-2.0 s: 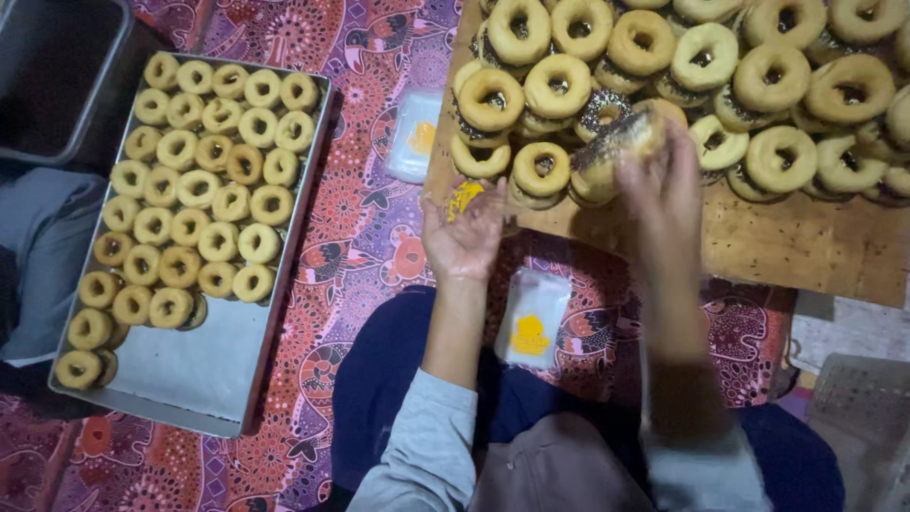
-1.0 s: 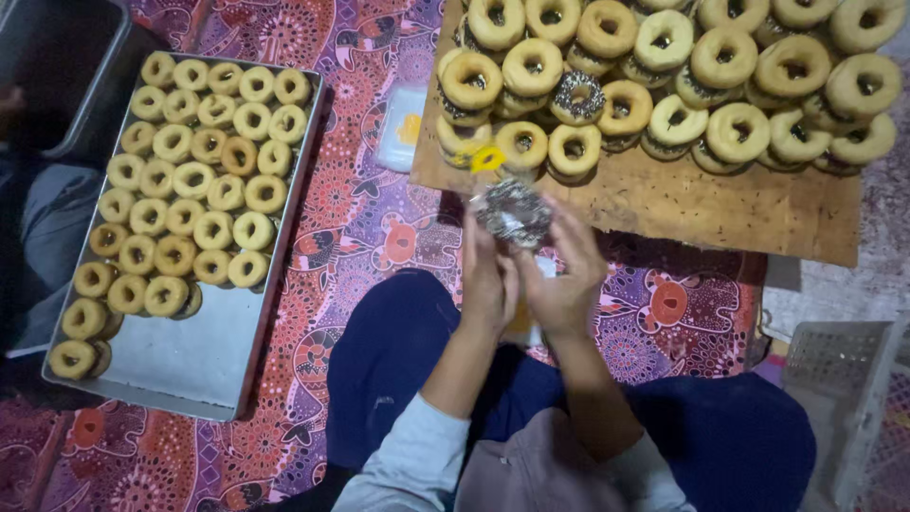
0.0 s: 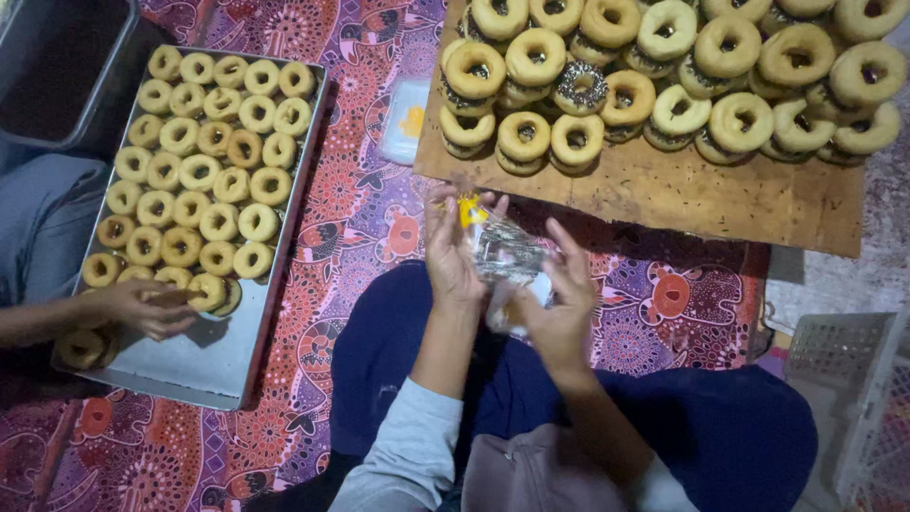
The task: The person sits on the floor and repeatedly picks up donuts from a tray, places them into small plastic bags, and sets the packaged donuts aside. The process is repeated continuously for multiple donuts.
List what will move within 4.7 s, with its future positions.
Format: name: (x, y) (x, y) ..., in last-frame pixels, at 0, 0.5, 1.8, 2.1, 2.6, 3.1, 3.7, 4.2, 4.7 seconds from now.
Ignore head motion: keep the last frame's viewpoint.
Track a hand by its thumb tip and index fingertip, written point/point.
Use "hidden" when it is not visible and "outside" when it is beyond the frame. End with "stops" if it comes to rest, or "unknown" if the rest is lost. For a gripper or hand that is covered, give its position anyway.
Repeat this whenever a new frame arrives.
chocolate sprinkle donut: (500, 250) (496, 236) (420, 328) (432, 342) (420, 314) (578, 295) hidden hidden (581, 302)
clear plastic bag with yellow logo: (493, 242) (490, 229) (420, 323) (432, 338) (420, 316) (578, 296) hidden hidden (581, 303)
clear plastic bag with yellow logo: (523, 287) (523, 287) (523, 287) (523, 287) (523, 287) (545, 278) (543, 268) (558, 232) (520, 192)
left hand: (449, 208)/(448, 195) (519, 286)/(518, 271) (398, 314)/(403, 302) (360, 325)/(394, 310) (379, 326)/(388, 334) (537, 278)/(532, 266) (516, 242)/(510, 204) (534, 236)/(533, 230) (493, 170)/(484, 165)
right hand: (522, 288)/(529, 250) (522, 265)/(526, 226) (486, 292)/(486, 292) (445, 341)/(435, 321) (451, 307)/(457, 313) (592, 287)/(594, 287) (553, 261)/(553, 246) (564, 268)/(570, 241) (542, 209)/(542, 190)

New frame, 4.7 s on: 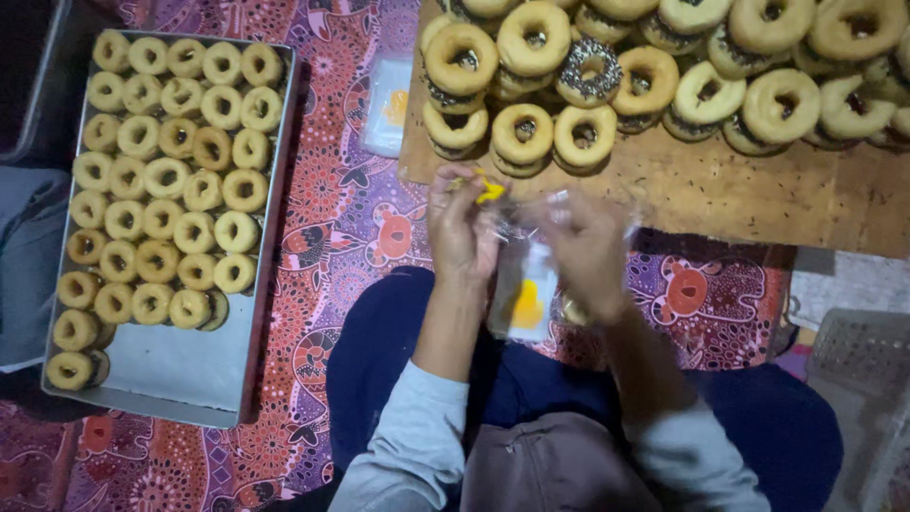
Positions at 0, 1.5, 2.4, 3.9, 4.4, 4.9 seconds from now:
chocolate sprinkle donut: (589, 73) (423, 375) (431, 354) (602, 301) stops
clear plastic bag with yellow logo: (509, 206) (424, 366) (430, 351) (602, 301) stops
clear plastic bag with yellow logo: (525, 292) (525, 292) (525, 292) (540, 268) (493, 232) (407, 208)
left hand: (479, 169)/(468, 160) (404, 343)/(414, 334) (374, 331)/(405, 323) (517, 228)/(498, 196) (457, 209)/(447, 172) (394, 185)/(396, 175)
right hand: (538, 211)/(539, 187) (435, 368)/(439, 366) (446, 330)/(432, 324) (549, 258)/(561, 233) (483, 274)/(475, 246) (440, 88)/outside

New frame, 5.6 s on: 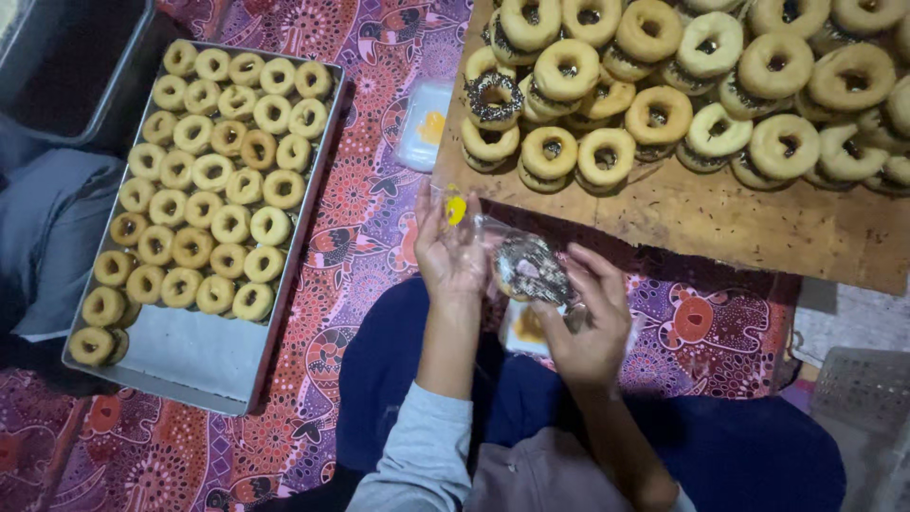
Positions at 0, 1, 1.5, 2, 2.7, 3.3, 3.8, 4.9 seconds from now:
chocolate sprinkle donut: (588, 322) (588, 322) (588, 322) (588, 322) (588, 322) (588, 322) (588, 322) (617, 327)
chocolate sprinkle donut: (529, 270) (488, 259) (454, 345) (476, 368) (457, 360) (449, 347) (442, 334) (599, 325)
clear plastic bag with yellow logo: (585, 323) (585, 323) (585, 323) (585, 323) (585, 323) (585, 323) (585, 323) (622, 327)
clear plastic bag with yellow logo: (481, 235) (485, 262) (452, 337) (474, 354) (455, 357) (448, 337) (444, 334) (610, 324)
left hand: (437, 205)/(426, 183) (527, 362)/(505, 310) (431, 336)/(433, 326) (461, 339)/(452, 313) (439, 334)/(444, 324) (398, 341)/(374, 322) (397, 343)/(405, 351) (613, 329)/(590, 318)
right hand: (537, 301)/(557, 257) (523, 301)/(519, 248) (460, 339)/(453, 340) (478, 347)/(507, 305) (461, 350)/(455, 331) (463, 350)/(455, 330) (478, 320)/(478, 326) (662, 313)/(652, 307)

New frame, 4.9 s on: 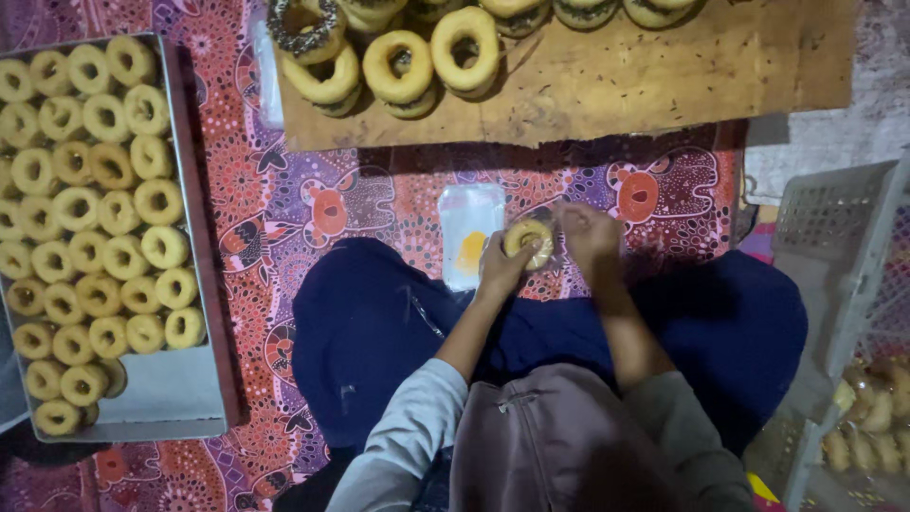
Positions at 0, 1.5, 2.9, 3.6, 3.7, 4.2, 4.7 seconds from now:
chocolate sprinkle donut: (306, 23) (306, 23) (306, 23) (334, 155) (345, 230) (295, 226) (344, 370)
clear plastic bag with yellow logo: (471, 236) (473, 222) (377, 218) (270, 213) (268, 211) (296, 232) (346, 351)
left hand: (537, 244)/(516, 239) (487, 217)/(480, 212) (356, 240)/(328, 210) (187, 216)/(223, 188) (192, 222)/(225, 189) (333, 321)/(261, 265) (304, 351)/(311, 343)

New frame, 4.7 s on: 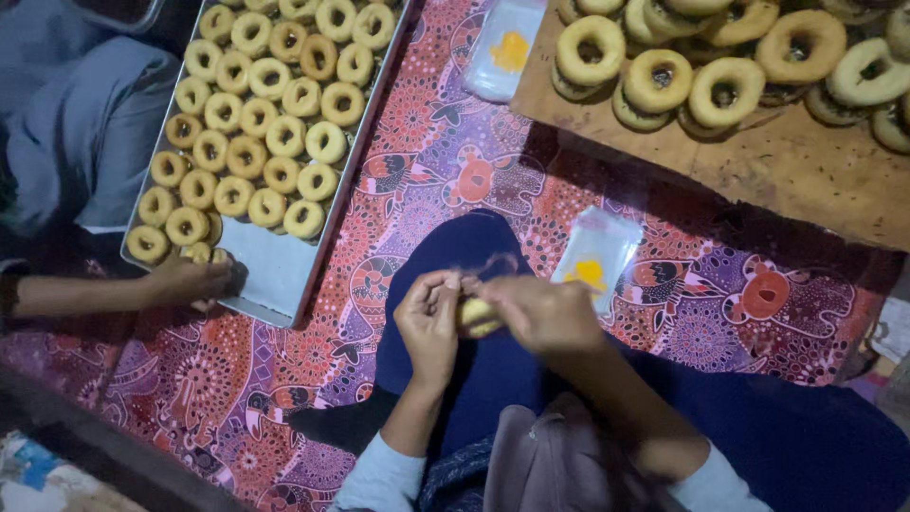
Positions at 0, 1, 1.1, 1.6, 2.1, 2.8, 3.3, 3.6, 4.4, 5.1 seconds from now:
chocolate sprinkle donut: (481, 314) (484, 305) (486, 301) (479, 296) (485, 285) (649, 284) hidden hidden (654, 290) (654, 290)
chocolate sprinkle donut: (725, 92) (725, 92) (725, 92) (725, 92) (725, 92) (725, 92) (725, 92) (725, 92) (724, 98) (610, 167)
clear plastic bag with yellow logo: (483, 299) (485, 298) (486, 296) (479, 294) (485, 285) (649, 284) hidden hidden (654, 290) (654, 290)
clear plastic bag with yellow logo: (596, 260) (596, 260) (596, 260) (596, 260) (596, 260) (613, 255) (632, 247) (661, 238) (577, 166) (626, 154)
left hand: (456, 279)/(462, 276) (446, 267)/(461, 266) (452, 267)/(459, 269) (433, 282)/(440, 288) (449, 286)/(453, 299) (589, 253)/(594, 241) (625, 245)/(628, 224) (617, 205)/(618, 176) (528, 139)/(546, 134) (597, 211)/(589, 166)
right hand: (484, 301)/(490, 290) (511, 271)/(487, 263) (518, 261)/(497, 258) (510, 302)/(498, 287) (510, 306)/(514, 304) (670, 261)/(695, 248) (629, 240)/(629, 232) (648, 249)/(672, 222) (726, 131)/(726, 72) (603, 218)/(646, 158)

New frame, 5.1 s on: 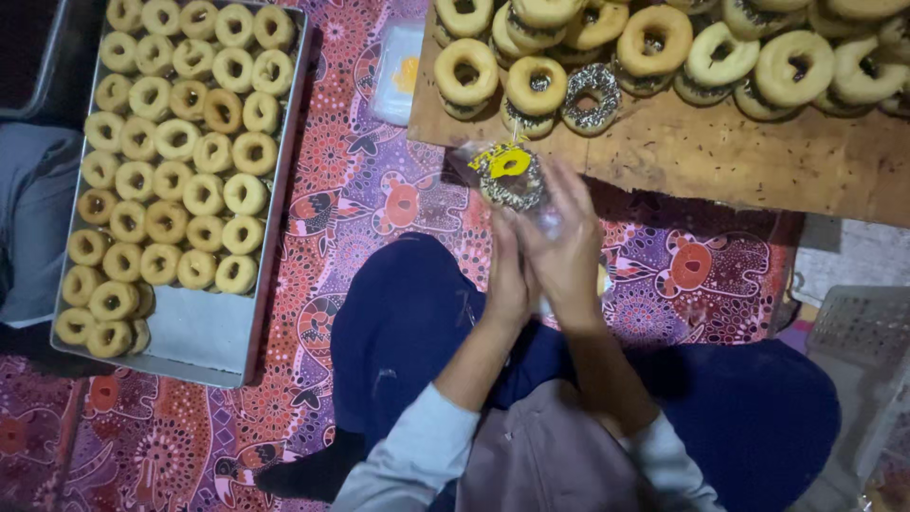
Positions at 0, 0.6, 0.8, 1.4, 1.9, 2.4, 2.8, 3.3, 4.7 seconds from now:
chocolate sprinkle donut: (512, 178) (426, 341) (428, 336) (437, 328) (434, 327) (442, 331) (436, 329) (438, 330) (438, 397)
clear plastic bag with yellow logo: (505, 171) (427, 325) (424, 332) (434, 316) (431, 323) (441, 332) (434, 330) (438, 335) (434, 390)
left hand: (502, 223)/(493, 180) (404, 307)/(420, 301) (412, 306)/(414, 294) (390, 301)/(374, 287) (406, 321)/(405, 339) (417, 339)/(412, 356) (417, 343)/(411, 354) (420, 336)/(419, 344) (409, 326)/(434, 308)
right hand: (514, 228)/(539, 166) (424, 331)/(425, 326) (428, 321)/(414, 300) (448, 306)/(433, 291) (462, 317)/(467, 322) (479, 317)/(468, 317) (466, 311)/(457, 318) (462, 345)/(457, 352) (417, 339)/(415, 332)

